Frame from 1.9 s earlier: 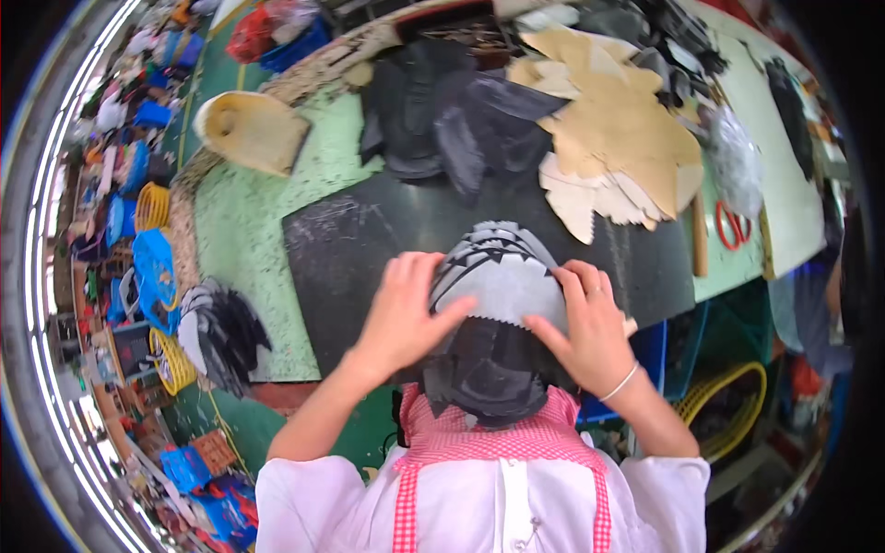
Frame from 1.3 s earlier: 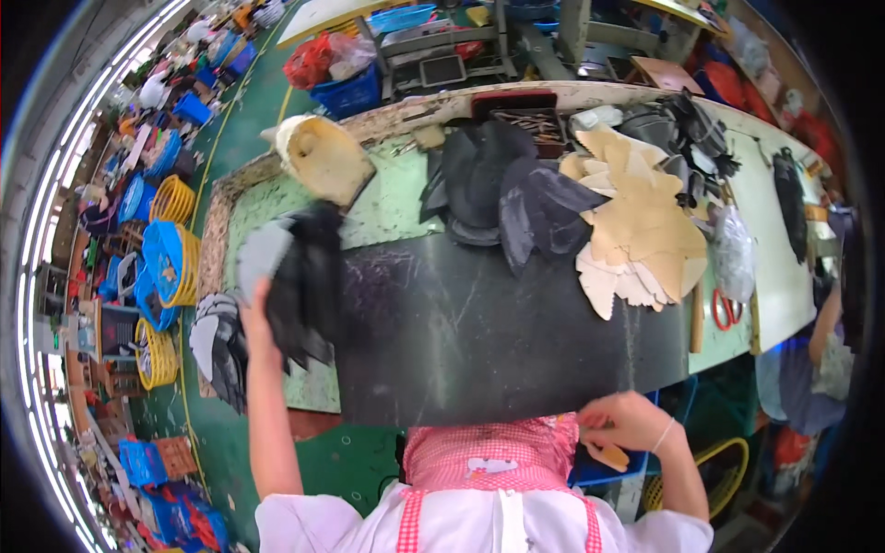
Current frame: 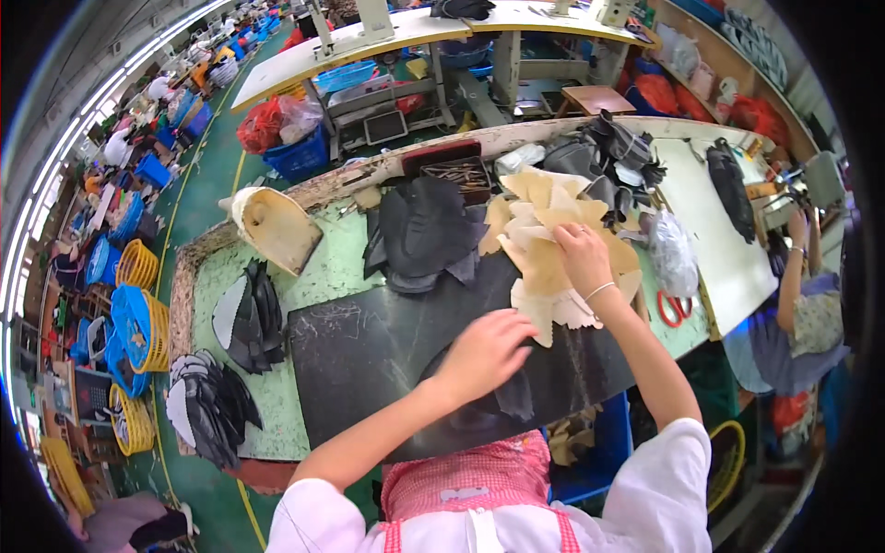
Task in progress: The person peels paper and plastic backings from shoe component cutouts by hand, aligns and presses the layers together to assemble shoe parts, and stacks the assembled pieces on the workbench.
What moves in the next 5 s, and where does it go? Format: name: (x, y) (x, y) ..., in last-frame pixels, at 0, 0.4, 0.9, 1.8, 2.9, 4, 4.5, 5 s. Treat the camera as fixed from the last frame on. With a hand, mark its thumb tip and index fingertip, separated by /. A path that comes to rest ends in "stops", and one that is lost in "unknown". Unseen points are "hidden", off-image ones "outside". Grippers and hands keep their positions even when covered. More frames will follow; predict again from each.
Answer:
serrated toe lining cutout: (556, 249) (568, 291) (544, 310) (521, 395) (475, 363) (472, 344) stops
black leather shoe upper: (423, 228) (423, 228) (423, 228) (423, 228) (423, 228) (411, 320) (486, 390) (486, 390)
serrated toe lining cutout: hidden hidden hidden hidden (599, 263) (599, 263) (622, 239) (615, 328)
left hand: (525, 360)/(533, 326) (561, 365)/(573, 322) (536, 342)/(531, 364) (509, 402)/(496, 401) (433, 352)/(411, 350) (357, 249)/(357, 243) (556, 332)/(559, 296) (561, 369)/(553, 392)
right hand: (561, 244)/(560, 239) (585, 305)/(591, 304) (588, 302)/(606, 287) (552, 385)/(547, 385) (517, 366)/(537, 365) (542, 288)/(538, 268) (623, 236)/(623, 230) (629, 258)/(618, 258)

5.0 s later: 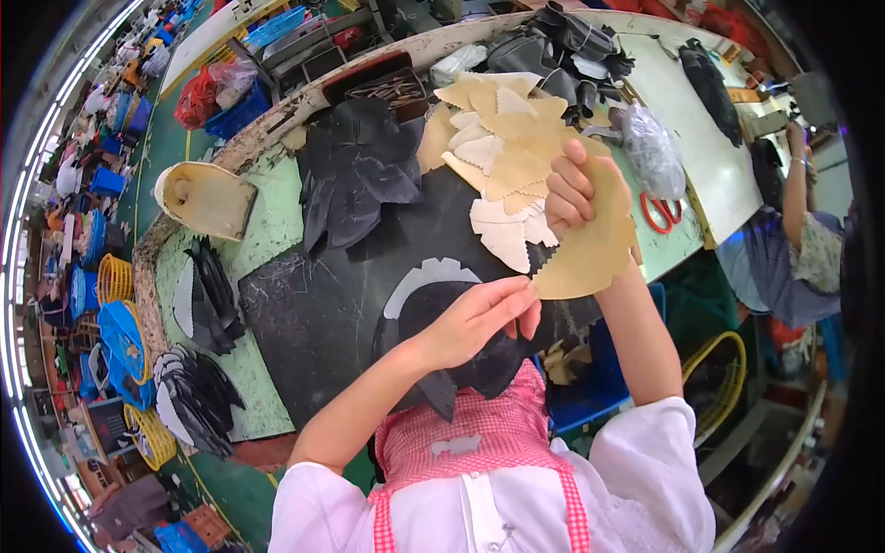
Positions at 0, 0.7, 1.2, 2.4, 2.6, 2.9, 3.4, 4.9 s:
serrated toe lining cutout: (592, 238) (457, 248) (510, 290) (490, 387) (473, 381) (486, 391) (481, 397) (459, 278)
tan backing paper: hidden hidden hidden (549, 299) (592, 312) (591, 312) (584, 335) hidden
black leather shoe upper: (353, 198) (353, 198) (353, 198) (353, 198) (353, 198) (353, 198) (353, 198) (450, 334)
left hand: (531, 294)/(527, 322) (480, 325)/(481, 326) (504, 347)/(478, 376) (447, 406)/(463, 360) (431, 399)/(442, 356) (454, 404)/(470, 362) (435, 414)/(451, 373) (477, 375)/(479, 325)
right hand: (598, 152)/(584, 153) (505, 318)/(499, 306) (511, 347)/(506, 339) (507, 329)/(510, 327) (579, 301)/(576, 299) (504, 371)/(494, 358) (573, 329)/(572, 304) (554, 158)/(555, 142)

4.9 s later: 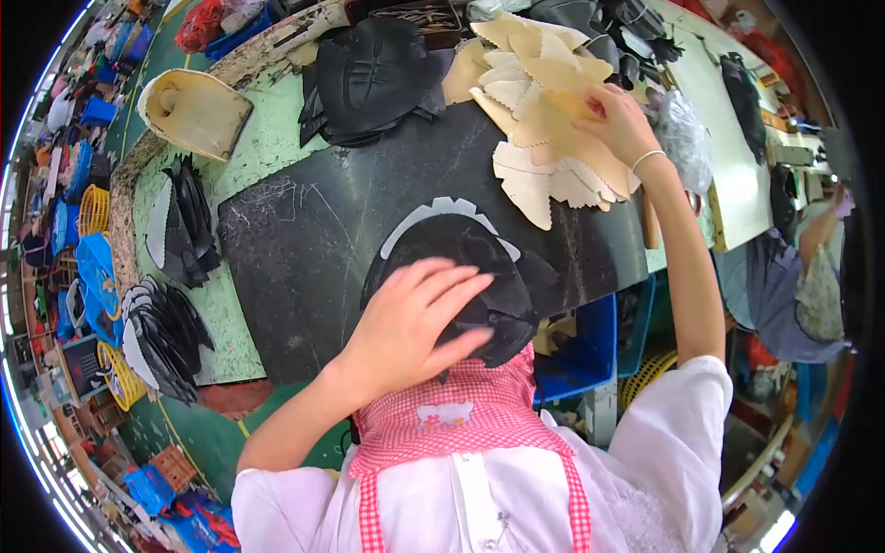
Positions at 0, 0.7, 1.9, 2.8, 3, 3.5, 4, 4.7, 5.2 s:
serrated toe lining cutout: (570, 118) (538, 109) (488, 200) (461, 337) (455, 340) (455, 314) (465, 341) (447, 251) (442, 254)
left hand: (481, 335)/(492, 278) (554, 210)/(548, 177) (510, 261)/(507, 273) (413, 325)/(444, 294) (406, 317)/(444, 283) (409, 323)/(458, 288) (411, 355)/(459, 300) (401, 250)/(400, 270) (399, 117)/(378, 94)
right hand: (587, 120)/(591, 104) (581, 152)/(559, 142) (531, 264)/(530, 246) (586, 269)/(582, 254) (529, 313)/(516, 281) (501, 282)/(495, 267) (568, 287)/(569, 280) (489, 247)/(501, 242) (477, 240)/(501, 237)

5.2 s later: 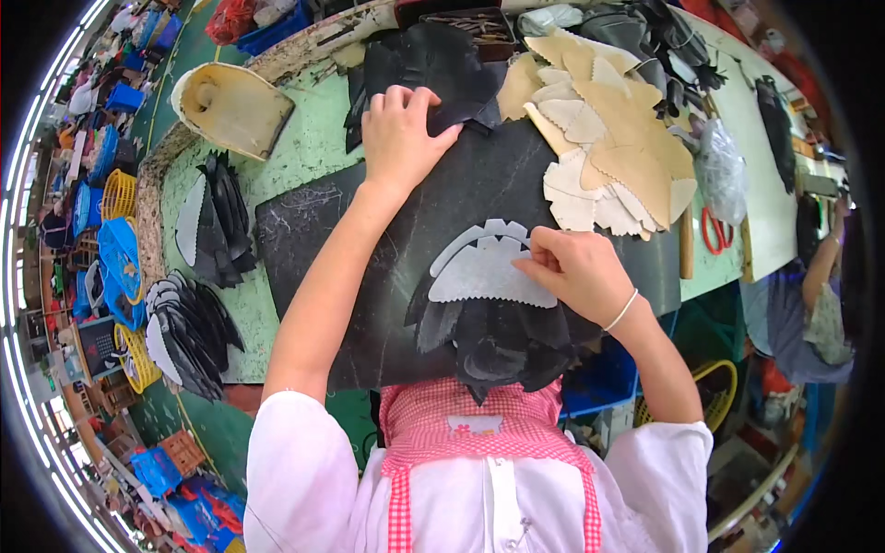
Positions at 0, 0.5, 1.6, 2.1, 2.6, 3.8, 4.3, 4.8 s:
black leather shoe upper: (426, 76) (448, 132) (490, 305) (496, 315) stops
serrated toe lining cutout: hidden (636, 147) (636, 172) (593, 221) (577, 205) (555, 342) (499, 335) (458, 293)
black leather shoe upper: hidden (493, 151) (465, 199) stops
left hand: (453, 130)/(433, 105) (481, 178)/(467, 178) (469, 230)/(472, 202) (566, 283)/(568, 290) (557, 298)/(563, 298) (515, 343)/(509, 323) (413, 325)/(468, 334) (419, 283)/(394, 284)
right hand: (527, 263)/(550, 262) (524, 224)/(523, 192) (639, 170)/(639, 158) (615, 218)/(623, 187) (579, 288)/(576, 270) (653, 265)/(643, 278) (547, 319)/(548, 296) (494, 266)/(504, 251)

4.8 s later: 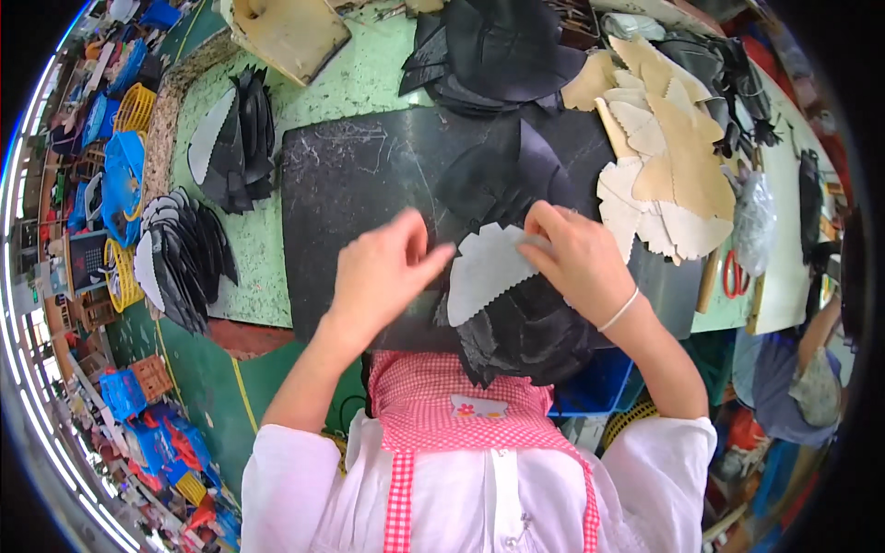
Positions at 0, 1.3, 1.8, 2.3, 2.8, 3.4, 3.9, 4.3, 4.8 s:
serrated toe lining cutout: (491, 270) (521, 215) stops
black leather shoe upper: (505, 173) (546, 309) (548, 322) stops
serrated toe lining cutout: hidden (686, 169) (698, 158) (694, 154) (689, 141) (761, 108) (647, 156) (598, 196) (623, 256)
left hand: (448, 249)/(419, 245) (523, 365)/(531, 347) (644, 238)/(654, 203) (635, 220)/(654, 198) (649, 192)/(659, 167) (651, 201)/(666, 169) (661, 200)/(652, 232) (612, 281)/(601, 288) (600, 318)/(589, 316)
right hand: (532, 250)/(546, 237) (676, 191)/(684, 187) (767, 193)/(766, 183) (738, 173)/(732, 168) (690, 191)/(691, 171) (788, 155)/(785, 148) (669, 220)/(668, 205) (625, 281)/(625, 265) (607, 323)/(611, 309)

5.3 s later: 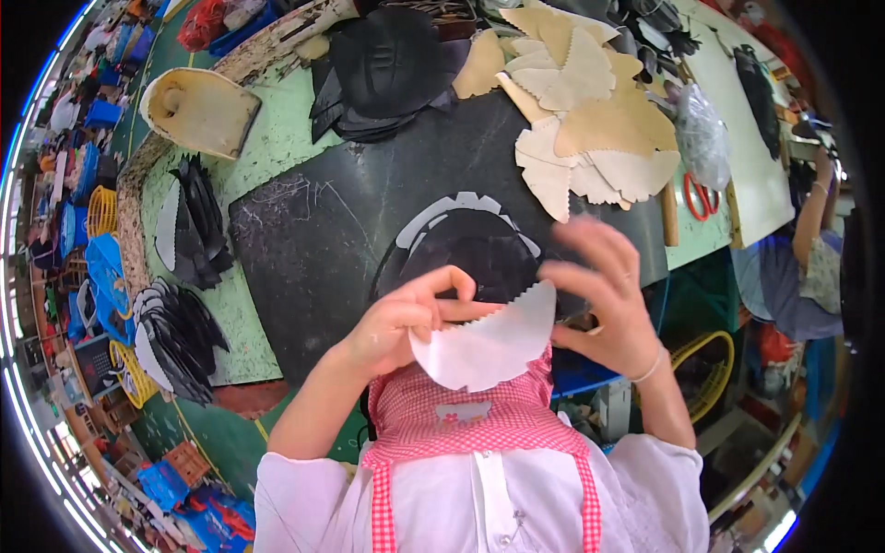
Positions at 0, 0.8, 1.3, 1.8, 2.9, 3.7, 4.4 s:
serrated toe lining cutout: (484, 346) (470, 256) (473, 252) (473, 252) hidden hidden hidden
black leather shoe upper: (387, 62) (390, 61) (432, 126) (472, 269) (472, 282) stops
black leather shoe upper: hidden hidden (485, 127) (430, 144) stops
serrated toe lining cutout: hidden (616, 123) (616, 123) (594, 129) (665, 175) (643, 195) (641, 190)
left hand: (433, 325)/(464, 292) (415, 108)/(391, 95) (418, 109)/(409, 119) (475, 172)/(473, 150) (616, 92)/(629, 104) (612, 149)/(603, 150) (590, 248)/(578, 271)
right hand: (566, 309)/(563, 273) (508, 238)/(538, 236) (485, 198)/(485, 167) (612, 123)/(617, 103) (692, 173)/(701, 163) (660, 155)/(666, 137) (665, 148)/(674, 124)

